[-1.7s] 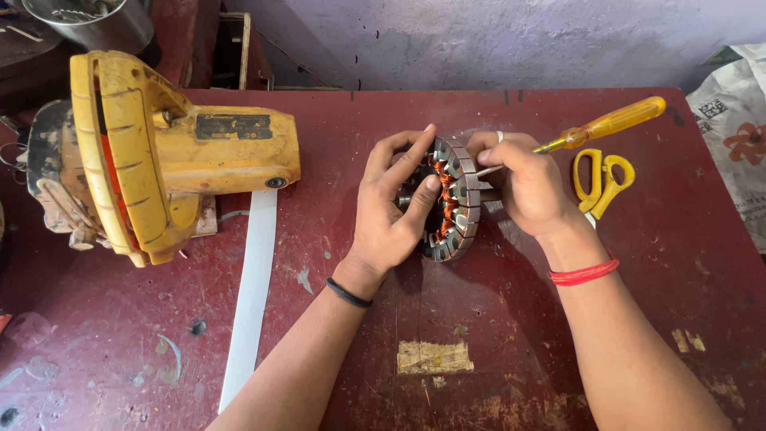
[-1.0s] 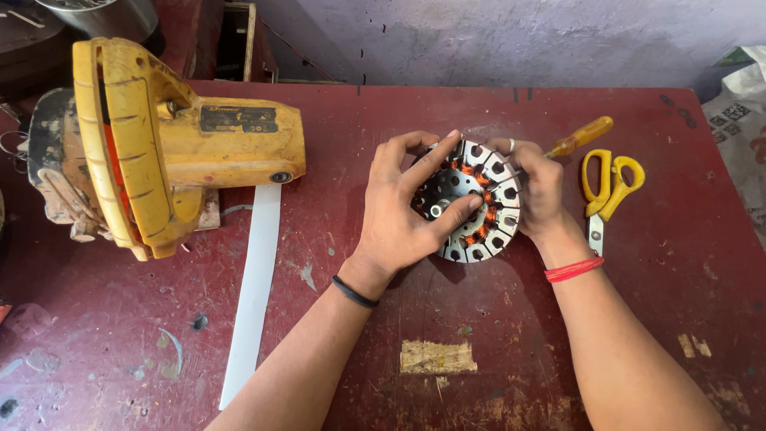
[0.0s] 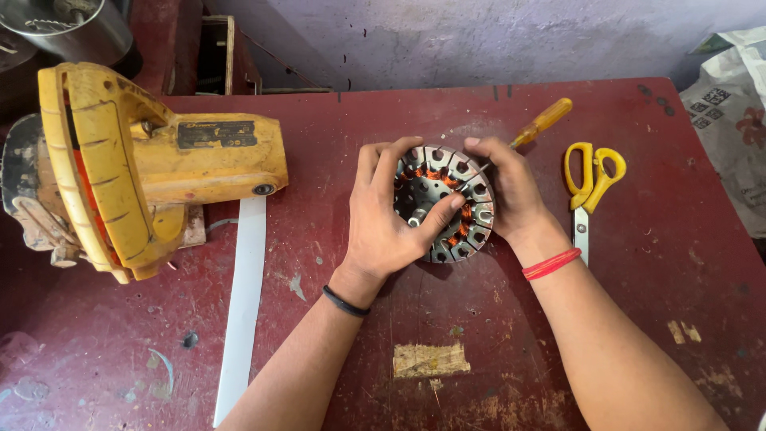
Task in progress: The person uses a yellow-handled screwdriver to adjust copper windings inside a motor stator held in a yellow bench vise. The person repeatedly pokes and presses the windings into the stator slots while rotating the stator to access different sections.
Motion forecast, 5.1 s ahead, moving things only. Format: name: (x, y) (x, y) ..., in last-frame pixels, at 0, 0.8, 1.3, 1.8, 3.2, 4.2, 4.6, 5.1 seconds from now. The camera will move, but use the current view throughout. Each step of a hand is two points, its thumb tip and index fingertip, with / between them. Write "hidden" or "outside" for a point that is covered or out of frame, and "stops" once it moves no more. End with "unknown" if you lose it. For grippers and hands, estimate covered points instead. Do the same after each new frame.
round motor stator with copper windings: (443, 205) (438, 202) (422, 196) stops
yellow-handled screwdriver: (524, 138) (507, 108) (567, 142) (602, 185) (511, 269) (507, 271) (517, 260) (509, 272)
left hand: (460, 201)/(416, 140) (454, 194)/(412, 135) (416, 163)/(386, 157) (417, 166)/(380, 161) (416, 162)/(388, 167) (418, 161)/(396, 168) stops
right hand: (477, 143)/(463, 155) (474, 136)/(468, 159) (500, 113)/(495, 127) (490, 143)/(471, 144) (446, 184)/(450, 177) (444, 186)/(451, 184) stops

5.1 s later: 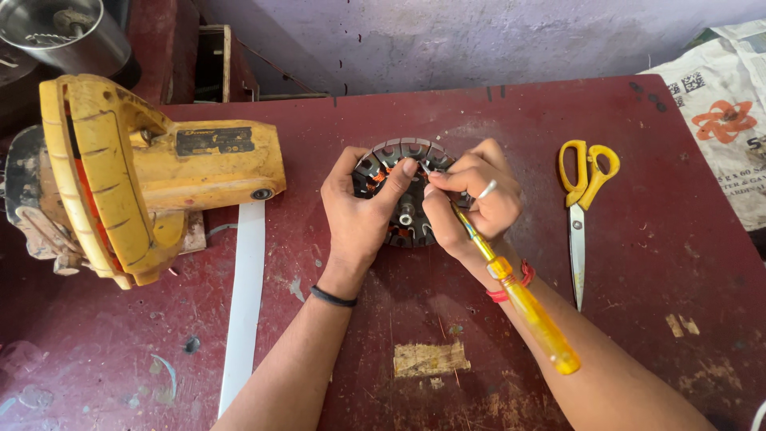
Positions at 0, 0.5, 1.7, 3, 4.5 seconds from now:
yellow-handled screwdriver: (500, 268) (526, 248) (518, 261) (542, 211) (559, 196)
left hand: (411, 163)/(388, 171) (394, 165)/(391, 159) (393, 175)/(414, 153) (396, 190)/(412, 154) (368, 187)/(396, 156)
right hand: (436, 180)/(439, 184) (445, 173)/(453, 183) (452, 171)/(455, 176) (450, 150)/(453, 164) (441, 173)/(446, 169)

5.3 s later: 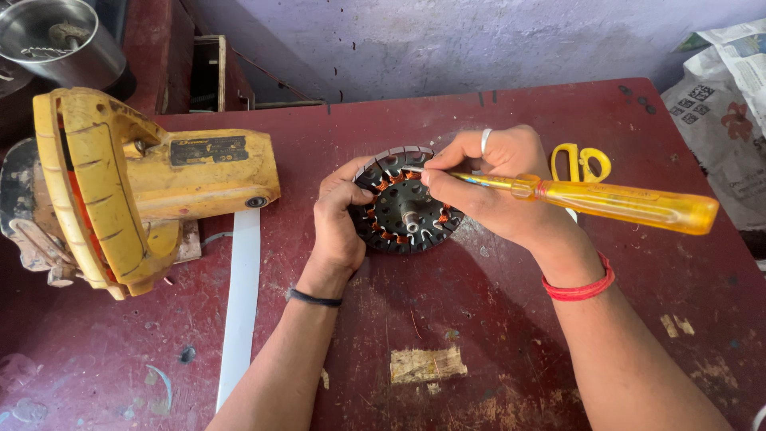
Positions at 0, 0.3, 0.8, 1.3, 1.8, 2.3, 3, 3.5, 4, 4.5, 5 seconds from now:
yellow-handled screwdriver: (533, 188) (522, 201) (504, 218) (525, 197) (589, 160) (548, 195) (533, 207) (512, 214) (523, 200) (572, 172) (523, 198)
left hand: (363, 195)/(392, 165) (362, 197)/(392, 164) (363, 197)/(389, 168) (375, 195)/(401, 164) (397, 193)/(407, 164) (400, 188)/(409, 162) (398, 191)/(411, 165) (393, 190)/(405, 157) (389, 182)/(392, 161) (387, 173)/(395, 160) (393, 174)/(399, 163)
right hand: (430, 175)/(433, 174) (430, 185)/(432, 184) (417, 184)/(419, 172) (427, 177)/(429, 174) (456, 162)/(455, 159) (436, 175)/(438, 174) (433, 175)/(439, 175) (421, 176)/(429, 174) (421, 179)/(423, 176) (440, 163)/(438, 151) (426, 180)/(421, 170)

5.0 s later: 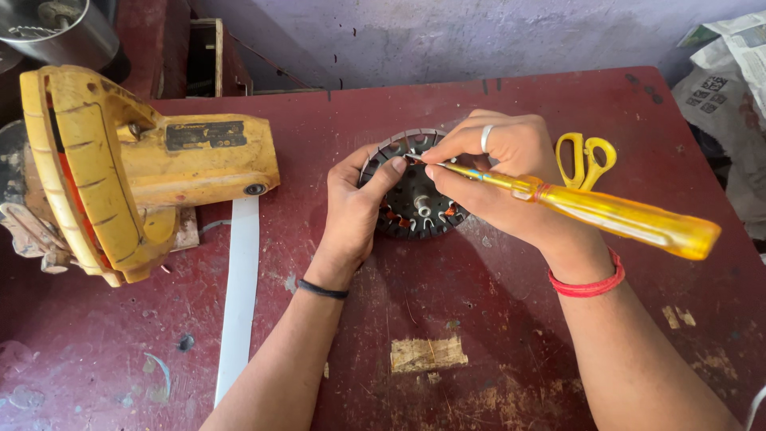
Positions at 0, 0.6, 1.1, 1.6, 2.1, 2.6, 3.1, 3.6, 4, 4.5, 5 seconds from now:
yellow-handled screwdriver: (534, 189) (537, 187) (522, 199) (496, 224) (481, 229) (493, 237) (484, 261) (488, 260) (493, 282) (554, 233) (542, 189)
left hand: (399, 163)/(405, 152) (396, 163)/(402, 151) (399, 165)/(405, 152) (392, 161)/(403, 155) (397, 163)/(406, 156) (402, 160)/(411, 153) (407, 172)/(415, 148) (425, 181)/(408, 153) (425, 188)/(419, 167) (412, 188)/(399, 163) (410, 193)/(398, 164)
right hand: (433, 169)/(428, 158) (436, 163)/(439, 163) (426, 168)/(430, 162) (413, 176)/(424, 168) (409, 180)/(426, 171) (422, 168)/(440, 177) (439, 169)/(445, 173) (446, 167)/(454, 174) (450, 177)/(454, 171) (451, 168)/(452, 166) (444, 163)/(444, 163)

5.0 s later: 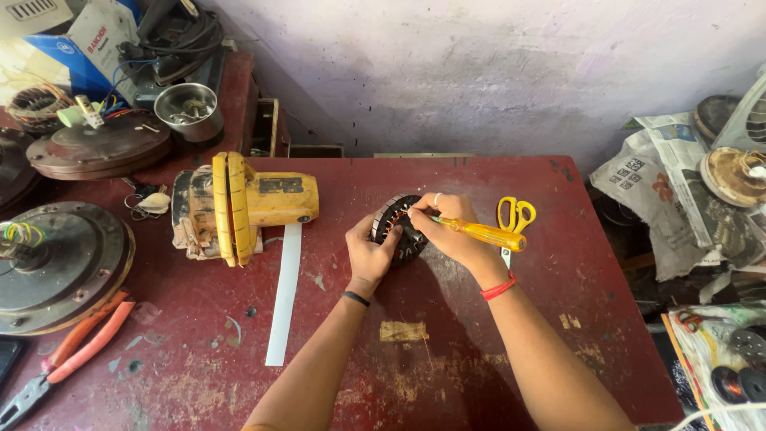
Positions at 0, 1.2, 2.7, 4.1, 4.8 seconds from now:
yellow-handled screwdriver: (461, 226) (464, 239) (440, 232) (452, 233) (468, 188)
right hand: (414, 213)/(415, 212) (413, 212)/(414, 209) (399, 207)/(405, 210) (406, 208)/(410, 212) (411, 197)/(421, 200)

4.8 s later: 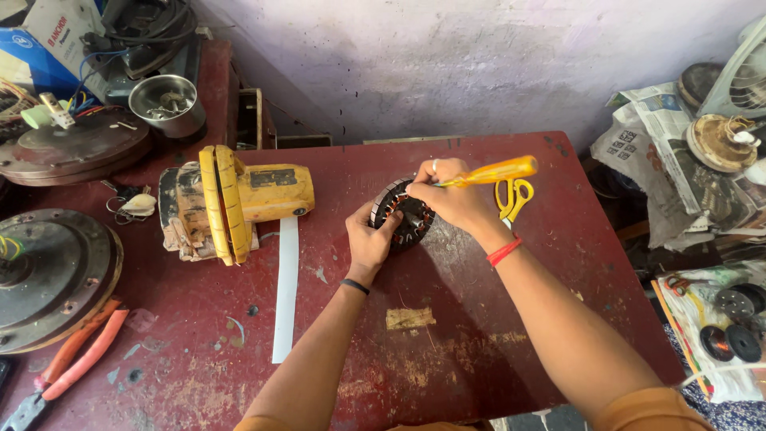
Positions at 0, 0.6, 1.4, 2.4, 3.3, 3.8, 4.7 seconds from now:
yellow-handled screwdriver: (469, 178) (463, 231) (455, 176) (489, 175) (489, 220) (466, 213) (469, 238)
right hand: (410, 189)/(421, 191) (409, 202)/(419, 209) (413, 189)/(422, 189) (429, 182)/(436, 191) (431, 197)/(436, 206) (416, 192)/(424, 195) (416, 216)/(418, 212)

